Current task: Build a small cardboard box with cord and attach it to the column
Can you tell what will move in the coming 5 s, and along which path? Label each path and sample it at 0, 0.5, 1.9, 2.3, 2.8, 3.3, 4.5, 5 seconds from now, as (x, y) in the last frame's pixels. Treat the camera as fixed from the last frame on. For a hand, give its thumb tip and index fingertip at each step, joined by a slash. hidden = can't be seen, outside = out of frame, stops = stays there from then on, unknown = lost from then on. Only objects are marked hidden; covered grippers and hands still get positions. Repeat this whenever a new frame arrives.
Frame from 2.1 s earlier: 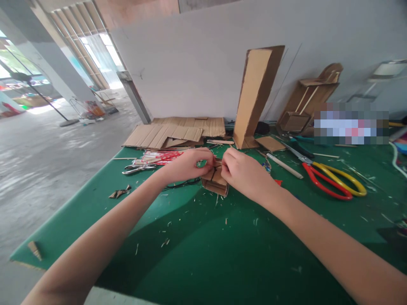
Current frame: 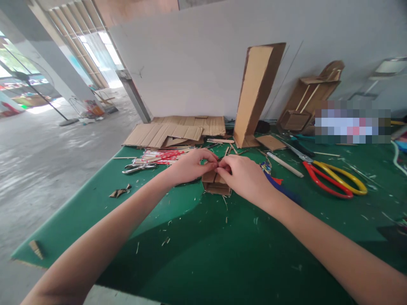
black cord: (216, 174) (215, 174) (216, 172) (215, 173) (216, 163) stops
left hand: (216, 164)/(219, 170) (216, 169)/(221, 174) (213, 163)/(216, 165) (217, 164)/(225, 163) (212, 161)/(214, 163) (212, 160)/(216, 162) (207, 164)/(210, 170) (205, 165)/(205, 172)
right hand: (219, 169)/(222, 173) (226, 171)/(226, 175) (225, 166)/(223, 169) (220, 166)/(221, 168) (219, 164)/(217, 162) (222, 163)/(215, 163) (238, 157)/(232, 158) (234, 156)/(232, 159)

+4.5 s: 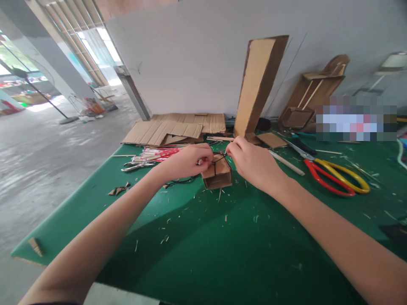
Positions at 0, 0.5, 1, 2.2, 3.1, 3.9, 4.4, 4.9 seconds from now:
black cord: (216, 163) (214, 162) (218, 163) (230, 166) (223, 163) stops
blue hot glue gun: (273, 180) (273, 180) (273, 180) (290, 162) (266, 170) (253, 189) (259, 189) (263, 189)
left hand: (206, 162)/(209, 168) (204, 162)/(204, 169) (218, 178)/(224, 159) (225, 164)/(221, 168) (216, 162)/(217, 166) stops
right hand: (238, 154)/(231, 156) (234, 153)/(231, 157) (237, 144)/(229, 139) (276, 173)/(278, 174) (253, 183)/(264, 196) (258, 198)/(258, 197) (264, 196)/(260, 192) (264, 197)/(264, 195)

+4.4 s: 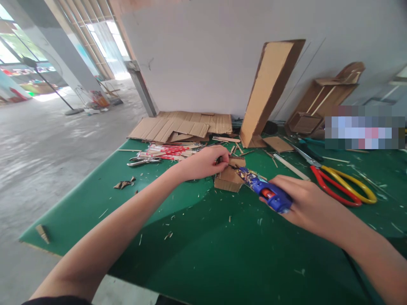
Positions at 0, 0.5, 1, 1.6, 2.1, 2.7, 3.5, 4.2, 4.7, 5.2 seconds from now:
blue hot glue gun: (268, 192) (271, 193) (272, 194) (273, 194) (279, 193) (284, 190) (288, 188) (283, 190) (287, 187) (300, 177)
left hand: (225, 164)/(224, 167) (226, 165)/(225, 169) (230, 165)/(229, 168) (230, 164)/(228, 168) (229, 165)/(229, 168) (230, 162)/(229, 166) (233, 161)/(231, 166) (233, 162)/(232, 166) (234, 161)/(233, 166) (233, 188)/(231, 148)
right hand: (272, 200)/(268, 195) (271, 200)/(272, 199) (268, 205)/(274, 204) (264, 204)/(275, 204) (268, 205)/(275, 202) (272, 202)/(285, 206) (275, 202)/(296, 209) (272, 205)/(289, 209) (276, 202)/(279, 200) (282, 186)/(279, 190)

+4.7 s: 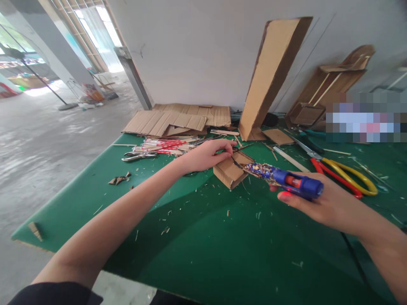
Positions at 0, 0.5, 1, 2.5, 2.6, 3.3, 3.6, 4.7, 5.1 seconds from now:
blue hot glue gun: (288, 180) (302, 168) (296, 173) hidden (295, 175) (297, 180) (296, 176) (290, 180) (292, 182)
left hand: (231, 154)/(230, 159) (230, 182)/(229, 140) (234, 177)/(235, 139) (231, 174)/(239, 138) (231, 173)/(239, 138) (231, 172)/(239, 136) (231, 173)/(239, 137) (227, 180)/(242, 155) (228, 181)/(241, 156)
right hand: (275, 195)/(278, 193) (282, 178)/(278, 183) (280, 183)/(279, 188) unknown

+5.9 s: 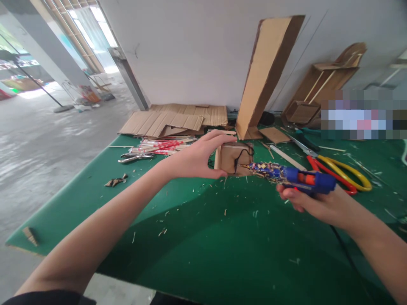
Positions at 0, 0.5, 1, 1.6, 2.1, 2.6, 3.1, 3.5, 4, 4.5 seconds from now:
small cardboard box: (233, 160) (234, 151) (236, 152) (234, 151) (233, 153) (234, 153) (233, 156) (234, 160) (235, 163) (234, 165)
black cord: (239, 156) (242, 150) (244, 150) (243, 149) (244, 148) (244, 148) (241, 148) (240, 150) (243, 155) (242, 154)
blue hot glue gun: (298, 178) (278, 181) (276, 180) (274, 181) (276, 180) (278, 181) (287, 182) (288, 188) (292, 181) (294, 186)
left hand: (225, 173)/(240, 141) (228, 166)/(245, 136) (229, 168)/(245, 140) (228, 167)/(240, 136) (230, 170)/(241, 135) (230, 168)/(239, 134) (227, 167)/(234, 128) (225, 167)/(232, 128) (227, 173)/(237, 132) (224, 171)/(234, 131)
right hand: (278, 192)/(282, 198) (264, 189)/(274, 193) (262, 189)/(275, 194) (263, 190)/(269, 189) (264, 189)/(271, 190) (264, 190)/(273, 193) (267, 192)/(270, 193) (269, 199)/(275, 201) (272, 196)/(270, 194) (274, 204)/(276, 203)

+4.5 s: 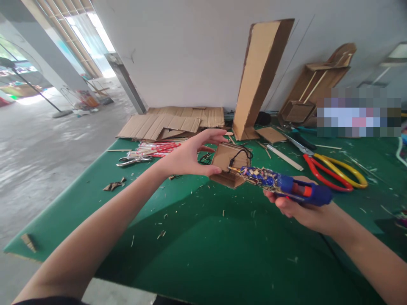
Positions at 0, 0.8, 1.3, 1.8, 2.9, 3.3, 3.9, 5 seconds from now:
small cardboard box: (229, 166) (229, 166) (228, 168) (227, 171) (226, 173) (225, 176) (223, 178) (224, 180)
blue hot glue gun: (288, 186) (291, 184) (301, 180) (291, 182) (287, 190) (285, 189) (281, 188) (282, 193)
left hand: (220, 173)/(228, 133) (220, 172)/(229, 134) (219, 171)/(227, 134) (220, 173)/(227, 135) (220, 170)/(225, 136) (223, 167)/(222, 142) (222, 162)/(220, 146) (224, 159)/(221, 147)
right hand: (268, 204)/(271, 202) (270, 200)/(272, 199) (278, 195)/(270, 193) (270, 200)/(272, 200) (269, 207)/(276, 207) unknown

